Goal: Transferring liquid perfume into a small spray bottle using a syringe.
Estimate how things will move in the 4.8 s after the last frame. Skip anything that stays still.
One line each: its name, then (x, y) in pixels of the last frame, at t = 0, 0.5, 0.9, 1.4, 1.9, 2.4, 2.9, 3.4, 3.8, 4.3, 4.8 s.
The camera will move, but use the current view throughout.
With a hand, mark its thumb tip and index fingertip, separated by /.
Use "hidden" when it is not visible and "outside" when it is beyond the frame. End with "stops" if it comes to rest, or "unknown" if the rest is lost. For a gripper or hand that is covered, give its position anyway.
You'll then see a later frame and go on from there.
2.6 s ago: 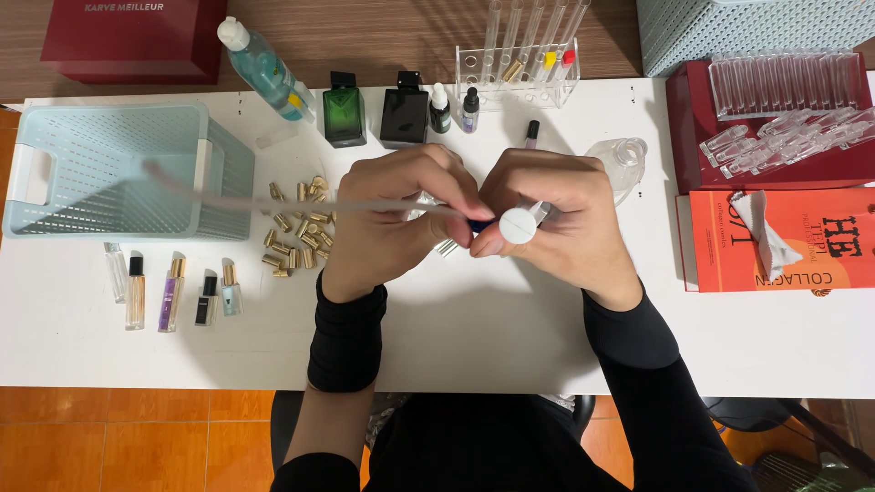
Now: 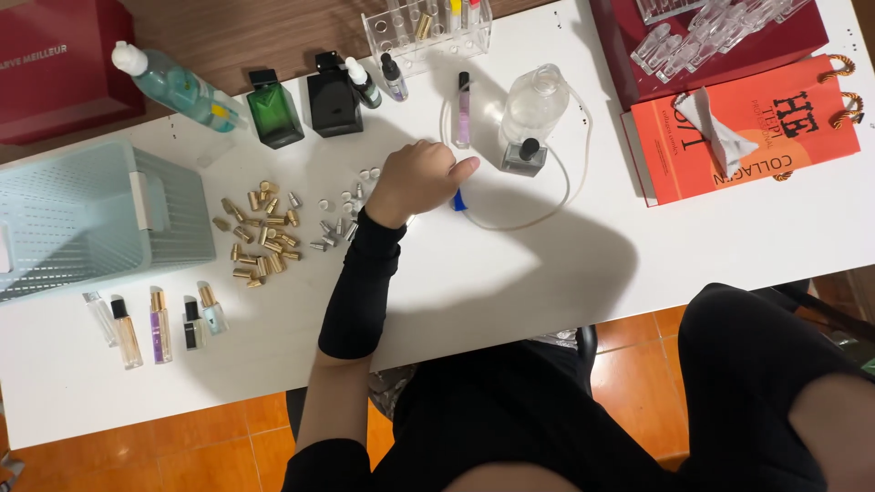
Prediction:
plastic syringe: hidden hidden outside outside outside (697, 49) (472, 181) (496, 134) outside outside outside
clear tubing with blue connector: (458, 201) (438, 184) stops
small clear glass spray bottle: hidden hidden hidden outside outside (602, 26) (385, 160) (363, 143) (368, 124) (383, 124) (382, 126)
left hand: (473, 160)/(438, 183) (259, 141)/(261, 155) (215, 231)/(200, 199) (17, 457)/(25, 401) unknown

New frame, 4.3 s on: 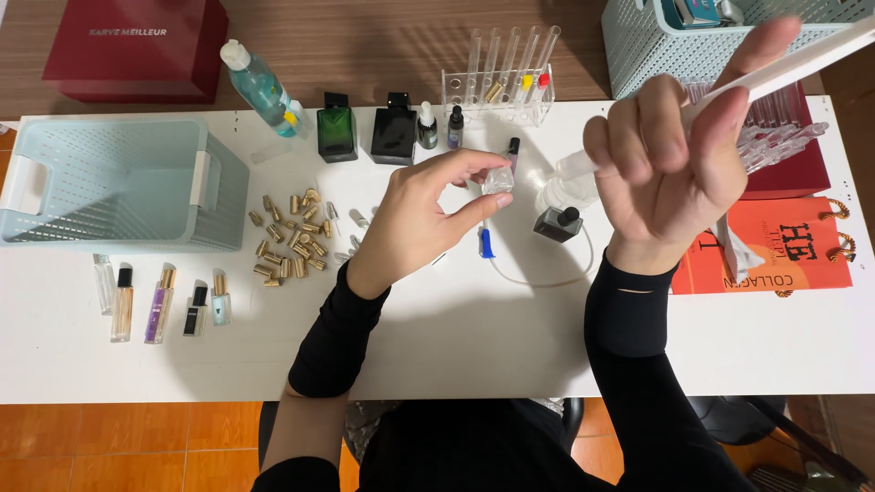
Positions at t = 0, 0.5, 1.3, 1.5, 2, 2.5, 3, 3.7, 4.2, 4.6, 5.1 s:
plastic syringe: (697, 112) (667, 107) (626, 116) (626, 118) (612, 127) (593, 134) (579, 137) (568, 141) (550, 146) (546, 145) (555, 145)
left hand: (507, 199)/(504, 162) (505, 200)/(501, 165) (505, 204)/(499, 170) (506, 205)/(501, 172) (505, 208)/(499, 171) (508, 210)/(502, 173) (510, 214)/(506, 172) (510, 212)/(502, 174) (506, 211)/(493, 172) stops
right hand: (749, 101)/(782, 25) (844, 89)/(693, 166) (764, 70)/(655, 150) (760, 72)/(655, 150) (734, 71)/(651, 147) (683, 68)/(650, 137) (640, 83)/(636, 106) (635, 83)/(626, 88) (588, 139)/(577, 115) (541, 158)/(564, 92) (554, 149)/(588, 103)

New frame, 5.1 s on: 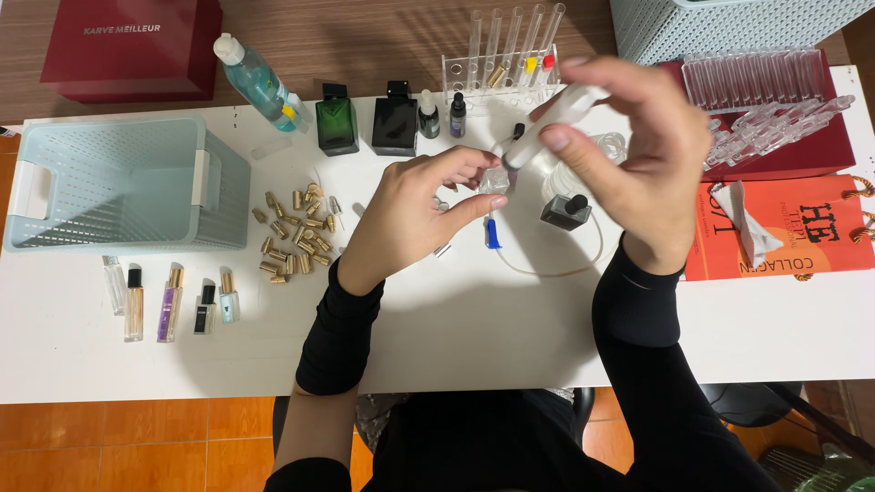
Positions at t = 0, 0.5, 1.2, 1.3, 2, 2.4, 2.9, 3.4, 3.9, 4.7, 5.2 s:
plastic syringe: (550, 126) (695, 81) (700, 106) (704, 108) (732, 107) (741, 105) (638, 127) (568, 149) (530, 166) (527, 171) (533, 166)
clear tubing with blue connector: (492, 232) (492, 232) (492, 232) (492, 232) (492, 232) (490, 269) (448, 264) (430, 264) (405, 230) (423, 232) (408, 235)
small clear glass spray bottle: (494, 180) (474, 188) (457, 202) hidden hidden hidden hidden (457, 208) stops
left hand: (500, 202)/(490, 162) (479, 199)/(475, 177) (471, 213)/(464, 181) (491, 208)/(475, 175) (484, 210)/(497, 176) (528, 199)/(512, 200) (475, 188)/(474, 183) (426, 169)/(428, 160) (416, 163)/(424, 145) (437, 159)/(442, 147) (430, 155)/(432, 142)
right hand: (548, 130)/(583, 79) (718, 79)/(813, 31) (802, 100)/(788, 96) (800, 99)/(781, 102) (790, 98)/(750, 88) (785, 113)/(776, 86) (650, 149)/(699, 120) (566, 158)/(581, 121) (504, 189)/(510, 150) (501, 191)/(509, 154) (508, 183)/(519, 146)

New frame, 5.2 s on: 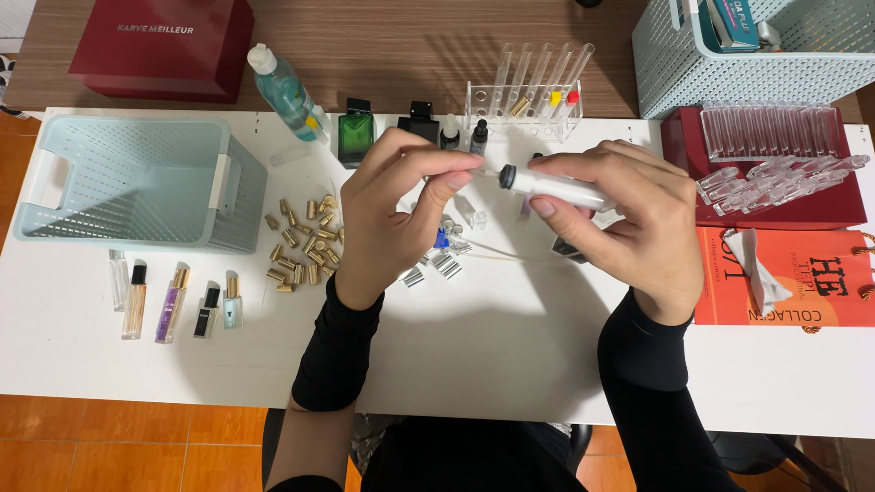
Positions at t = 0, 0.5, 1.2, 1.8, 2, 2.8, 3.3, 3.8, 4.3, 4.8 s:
plastic syringe: (561, 187) (553, 188) (553, 191) (544, 207) (533, 205) (579, 188) (693, 153) (774, 134) (772, 132) (803, 195)
clear tubing with blue connector: (442, 239) (443, 240) (442, 248) (463, 230) (460, 231) (459, 235) (466, 179) (497, 182) (483, 159) (499, 192)
left hand: (465, 168)/(470, 156) (466, 172)/(472, 163) (465, 167)/(469, 163) (441, 169)/(457, 174) (438, 167)/(455, 170) (484, 178)/(491, 156) (461, 166)/(488, 169) (487, 178)/(509, 192) (493, 201)/(475, 112) (488, 268)/(461, 200)
right hand: (535, 201)/(549, 168) (527, 203)/(540, 170) (527, 206)/(540, 174) (518, 218)/(530, 188) (512, 214)/(523, 187) (552, 202)/(565, 169) (675, 147)/(687, 134) (773, 134)/(768, 128) (782, 140)/(772, 123) (806, 215)/(810, 160)

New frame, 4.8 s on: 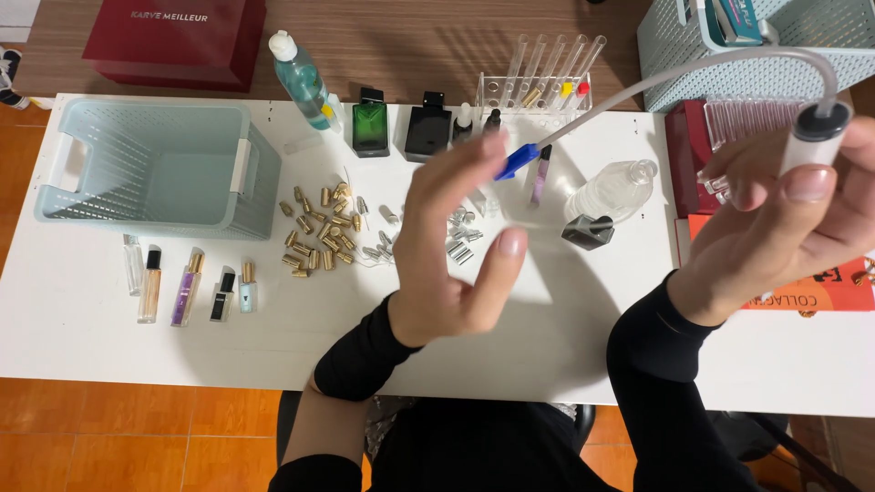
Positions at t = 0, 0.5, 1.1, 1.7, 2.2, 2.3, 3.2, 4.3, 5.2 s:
plastic syringe: (809, 157) (610, 232) (576, 232) (547, 229) (551, 233) (553, 236) (574, 239) (720, 153) (680, 139)
clear tubing with blue connector: (517, 161) (456, 191) (456, 158) (472, 139) (481, 134) (484, 131) (486, 130) (567, 270) (520, 280)
left hand: (514, 227)/(492, 158) (597, 224)/(636, 213) (558, 206)/(589, 231) (526, 179)/(556, 223) (538, 184)/(564, 226) (544, 188)/(568, 227) (562, 193)/(594, 220) (563, 206)/(573, 163) (546, 186)/(541, 176)
right hand: (813, 174)/(816, 126) (616, 252)/(660, 223) (582, 279)/(578, 287) (538, 296)/(533, 293) (533, 301)/(526, 298) (535, 301)/(527, 300) (553, 322)/(562, 303) (754, 143)/(688, 158) (840, 164)/(692, 172)

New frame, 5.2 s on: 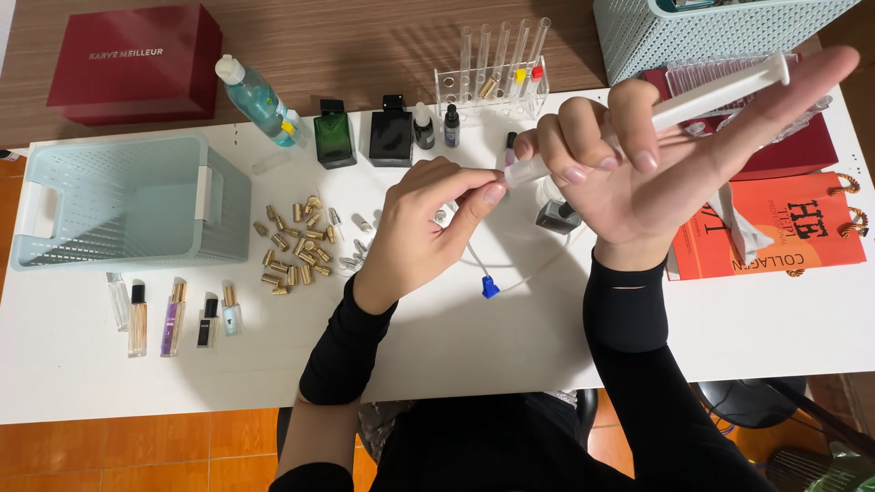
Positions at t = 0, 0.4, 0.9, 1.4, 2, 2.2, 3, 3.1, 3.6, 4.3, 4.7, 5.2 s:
plastic syringe: (636, 126) (640, 129) (629, 126) (631, 135) (652, 160) (655, 166) (728, 168) (725, 148) (469, 215) (466, 217) (471, 217) (476, 206)
clear tubing with blue connector: (489, 287) (490, 280) (485, 278) (487, 280) (481, 282) (482, 286) (478, 295) (477, 285) (446, 249) (405, 194) (403, 188) (414, 182)
left hand: (501, 191)/(496, 182) (504, 191)/(500, 183) (500, 186)/(507, 182) (503, 190)/(513, 185) (517, 208)/(529, 221) (519, 214)/(530, 232) (508, 215)/(520, 234) (488, 211)/(504, 223) (265, 155)/(303, 173) (375, 188)/(356, 146) (382, 174)/(384, 156) (396, 175)/(395, 161)
right hand: (804, 133)/(647, 160) (794, 93)/(651, 157) (770, 85)/(652, 148) (771, 86)/(656, 150) (812, 117)/(674, 184) (816, 117)/(677, 187) outside/(742, 197) outside/(694, 212) (443, 255)/(446, 196) (452, 228)/(436, 207) (465, 225)/(437, 205) (465, 213)/(429, 173)

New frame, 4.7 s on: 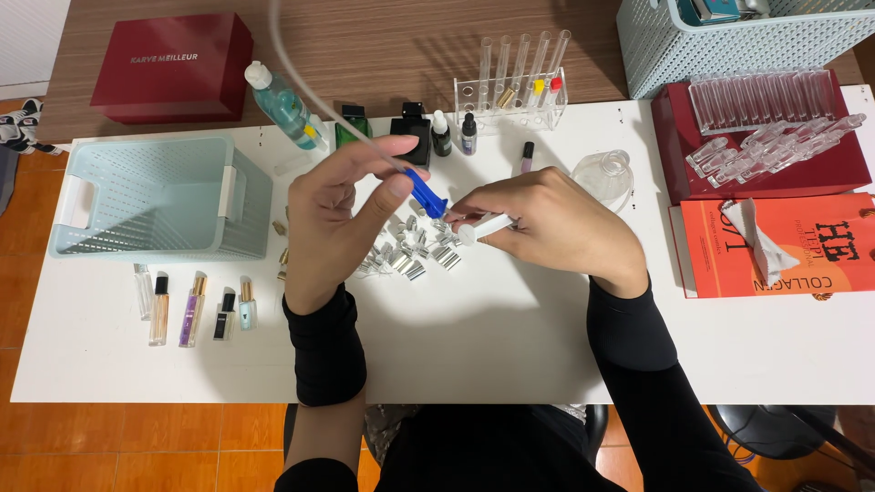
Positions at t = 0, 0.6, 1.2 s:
clear tubing with blue connector: (425, 195) (436, 190) (439, 220)
left hand: (406, 182)/(408, 165) (419, 183)/(419, 169) (429, 214)/(427, 202)
right hand: (484, 233)/(457, 213) (484, 222)/(450, 182) (455, 240)/(457, 220)

